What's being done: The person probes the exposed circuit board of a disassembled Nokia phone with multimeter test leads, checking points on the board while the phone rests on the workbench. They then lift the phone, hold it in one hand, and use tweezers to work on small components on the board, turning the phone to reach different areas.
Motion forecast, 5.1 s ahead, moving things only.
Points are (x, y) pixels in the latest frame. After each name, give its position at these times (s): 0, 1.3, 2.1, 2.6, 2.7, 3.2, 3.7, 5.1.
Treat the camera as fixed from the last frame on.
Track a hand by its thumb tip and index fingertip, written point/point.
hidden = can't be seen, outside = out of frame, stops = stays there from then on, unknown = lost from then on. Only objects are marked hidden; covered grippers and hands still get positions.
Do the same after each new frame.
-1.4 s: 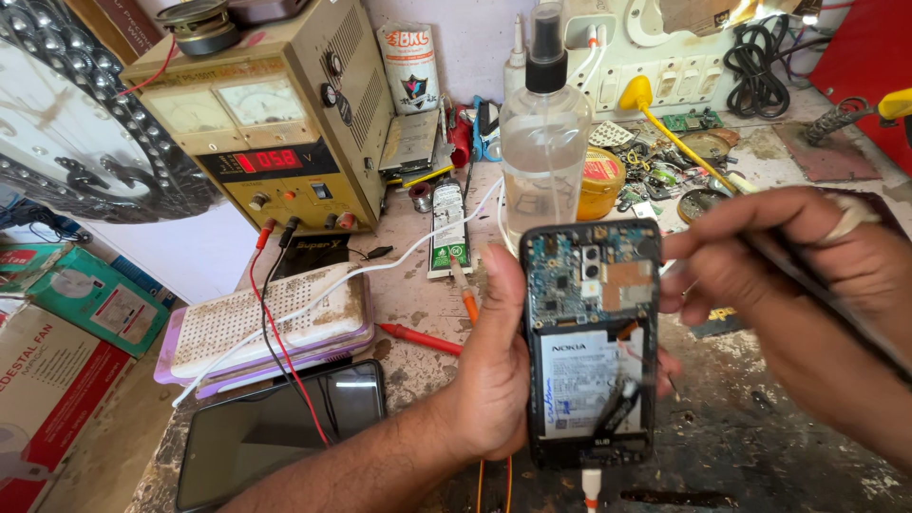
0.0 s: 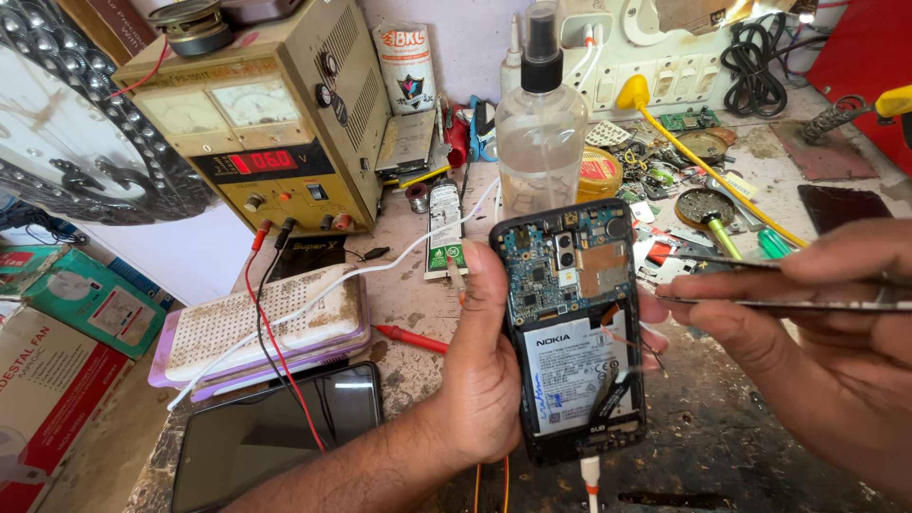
disassembled Nokia phone: (573, 332) (573, 342) (590, 370) (592, 367) (593, 369) (591, 372) (600, 375) (595, 367)
black metal tweezers: (791, 288) (790, 283) (815, 251) (822, 292) (824, 279) (814, 269) (823, 270) (822, 244)
left hand: (462, 253)/(631, 263) (485, 286)/(614, 284) (484, 271)/(656, 306) (495, 272)/(660, 308) (495, 274)/(659, 306) (496, 277)/(657, 306) (533, 310)/(642, 329) (529, 337)/(629, 242)
right hand: (726, 302)/(777, 244) (704, 311)/(747, 260) (785, 272)/(821, 202) (747, 300)/(786, 245) (761, 290)/(800, 234) (776, 281)/(815, 234) (725, 273)/(783, 227) (740, 266)/(777, 206)

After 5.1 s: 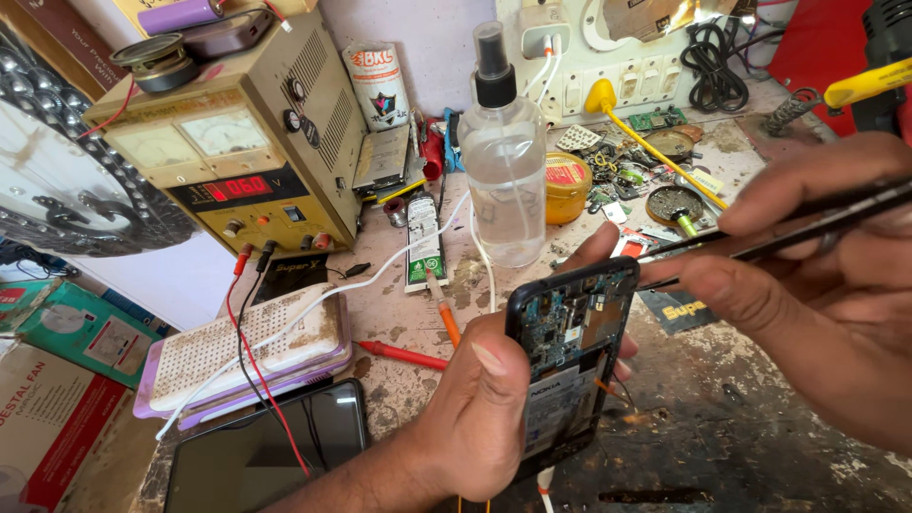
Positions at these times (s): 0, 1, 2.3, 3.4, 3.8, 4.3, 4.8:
disassembled Nokia phone: (567, 370) (559, 373) (556, 378) (565, 388) (565, 391) (551, 388) (550, 390)
black metal tweezers: (781, 235) (719, 187) (703, 199) (716, 199) (709, 203) (739, 198) (744, 207)
left hand: (492, 347)/(599, 244) (549, 345)/(591, 224) (622, 378)/(564, 281) (651, 412)/(570, 286) (637, 390)/(575, 282) (614, 376)/(564, 281) (615, 375)/(560, 272)
right hand: (706, 261)/(736, 201) (692, 228)/(658, 224) (683, 236)/(651, 230) (684, 243)/(657, 237) (685, 240)/(652, 236) (676, 262)/(658, 234) (677, 264)/(666, 229)

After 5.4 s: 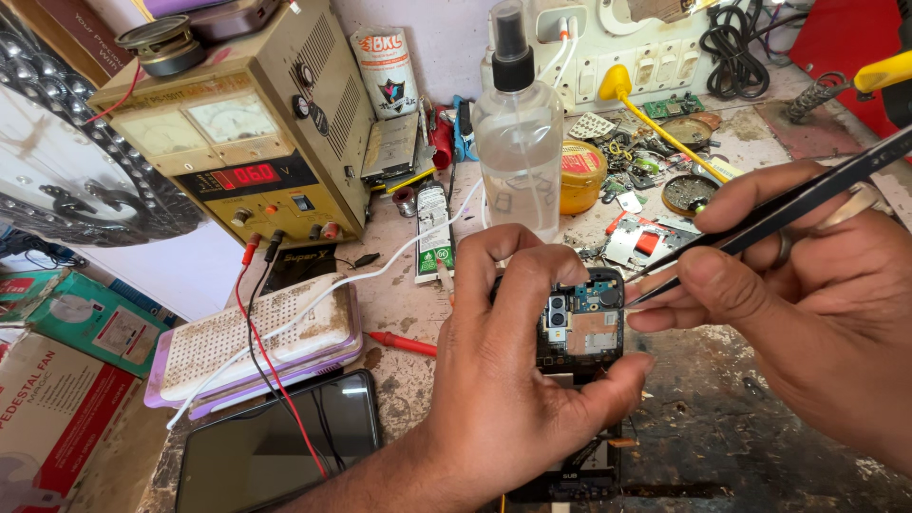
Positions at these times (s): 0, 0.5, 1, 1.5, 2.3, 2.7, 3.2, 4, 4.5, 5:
disassembled Nokia phone: (561, 380) (563, 380) (577, 396) (574, 400) (582, 394) (572, 392) (562, 381) stops
black metal tweezers: (777, 212) (775, 248) (748, 194) (727, 203) (773, 196) (715, 129) (583, 105) (541, 124) (563, 122) (564, 124)
left hand: (630, 367)/(569, 262) (634, 369)/(572, 263) (674, 401)/(580, 286) (664, 395)/(583, 290) (665, 384)/(586, 284) (652, 381)/(581, 286) (634, 363)/(571, 273) (626, 361)/(567, 251) (626, 364)/(558, 272) (628, 363)/(555, 275)
right hand: (707, 253)/(702, 221) (700, 281)/(716, 235) (711, 248)/(685, 229) (698, 250)/(672, 235) (758, 209)/(724, 176) (632, 199)/(640, 130) (552, 186)/(593, 214) (521, 223)/(551, 239) (532, 184)/(530, 169) (539, 182)/(533, 174)

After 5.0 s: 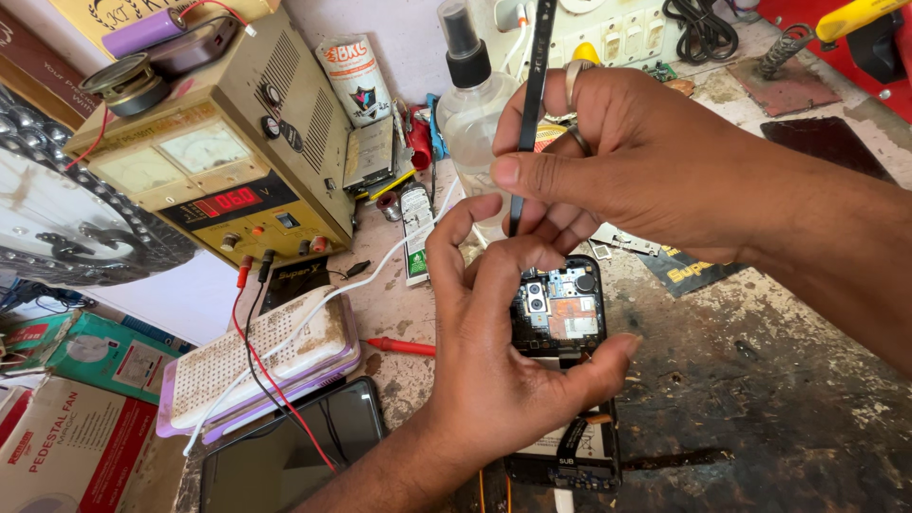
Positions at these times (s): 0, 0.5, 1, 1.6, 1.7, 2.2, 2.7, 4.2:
black metal tweezers: (532, 111) (610, 78) (753, 232) (763, 239) (763, 249) (752, 240) (740, 189) (737, 244)
left hand: (623, 340)/(540, 262) (624, 337)/(541, 255) (632, 344)/(544, 262) (628, 337)/(536, 258) (626, 334)/(535, 257) (621, 330)/(533, 258) (618, 335)/(525, 261) (558, 241)/(514, 261)
right hand: (514, 172)/(509, 165) (612, 112)/(607, 83) (713, 260)/(765, 172) (690, 273)/(746, 206) (683, 278)/(735, 222) (678, 278)/(662, 263) (686, 228)/(647, 247) (628, 307)/(628, 273)

